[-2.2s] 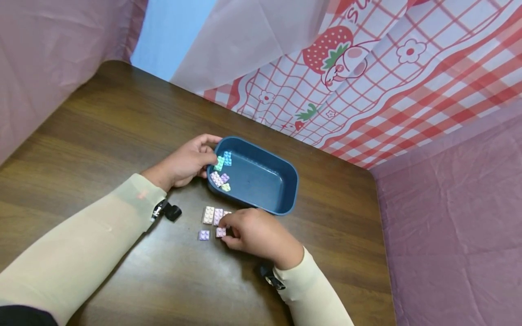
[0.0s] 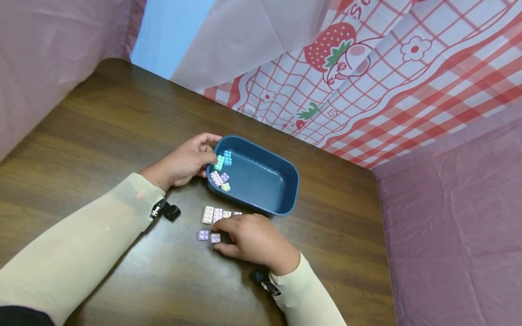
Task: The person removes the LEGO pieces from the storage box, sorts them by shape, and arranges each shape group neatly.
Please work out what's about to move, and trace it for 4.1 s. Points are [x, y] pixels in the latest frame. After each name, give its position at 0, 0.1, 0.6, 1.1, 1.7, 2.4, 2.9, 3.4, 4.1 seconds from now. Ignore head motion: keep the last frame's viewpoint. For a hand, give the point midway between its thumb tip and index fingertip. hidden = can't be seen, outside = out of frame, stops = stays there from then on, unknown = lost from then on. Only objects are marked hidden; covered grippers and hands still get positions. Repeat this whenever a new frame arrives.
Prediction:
purple square LEGO brick: [224, 177] [224, 177] [224, 177] [224, 177] [224, 177] [224, 177] [224, 179] [225, 179] [233, 170]
right hand: [219, 238] [221, 238] [239, 218] [244, 188] [243, 166] [231, 176] [230, 179] [232, 179] [240, 173]

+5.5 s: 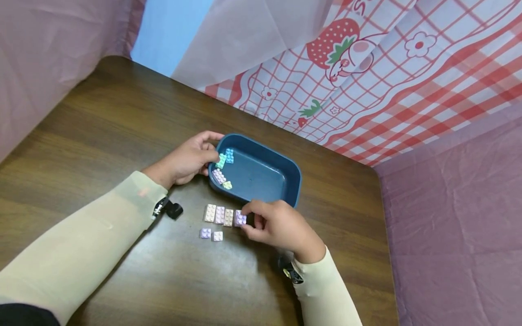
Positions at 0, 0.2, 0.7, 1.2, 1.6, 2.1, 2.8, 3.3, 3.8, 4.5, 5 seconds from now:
purple square LEGO brick: [241, 219] [236, 228] [230, 238] stops
right hand: [248, 222] [243, 231] [237, 239] [235, 239] [235, 239] [235, 239] [238, 237] [252, 217] [262, 172] [243, 154] [233, 158]

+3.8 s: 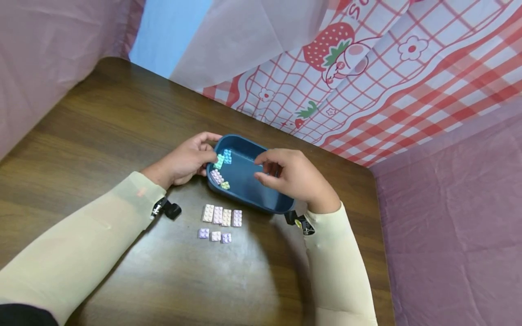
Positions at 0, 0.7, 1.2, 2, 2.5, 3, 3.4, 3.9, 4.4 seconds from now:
blue square LEGO brick: [228, 160] [228, 160] [228, 160] [230, 163] [233, 163] [235, 164] [238, 163] [247, 160] [256, 184]
right hand: [260, 172] [241, 154] [230, 158] [231, 161] [233, 161] [237, 160] [241, 163] [251, 162] [258, 186]

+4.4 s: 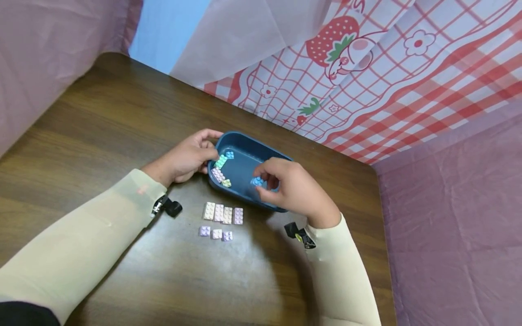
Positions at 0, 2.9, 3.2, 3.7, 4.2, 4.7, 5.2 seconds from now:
blue square LEGO brick: [258, 182] [238, 237] stops
right hand: [259, 184] [248, 233] [253, 222] [262, 199] [262, 168] [251, 151] [243, 149]

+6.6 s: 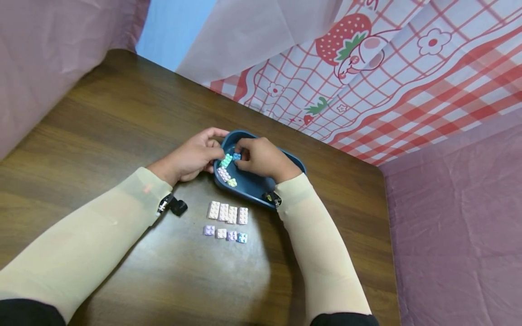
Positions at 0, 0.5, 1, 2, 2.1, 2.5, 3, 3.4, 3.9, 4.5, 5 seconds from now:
blue square LEGO brick: [237, 157] [242, 154] [252, 153] [258, 215] [257, 221] [256, 236] [254, 239] stops
right hand: [241, 159] [246, 156] [256, 157] [262, 218] [261, 223] [261, 238] [258, 241] [257, 240] [256, 240] [261, 238] [272, 217]

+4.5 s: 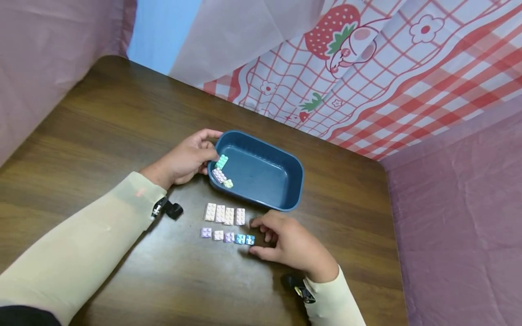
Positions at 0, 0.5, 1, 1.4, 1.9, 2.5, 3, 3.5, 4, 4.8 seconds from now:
mint green rectangular LEGO brick: [222, 162] [222, 162] [222, 162] [222, 162] [222, 162] [222, 161] [222, 161] [225, 162] [229, 165] [258, 169]
right hand: [256, 238] [266, 216] [264, 180] [251, 172] [237, 164] [228, 164] [228, 164] [231, 165] [236, 166] [265, 172]

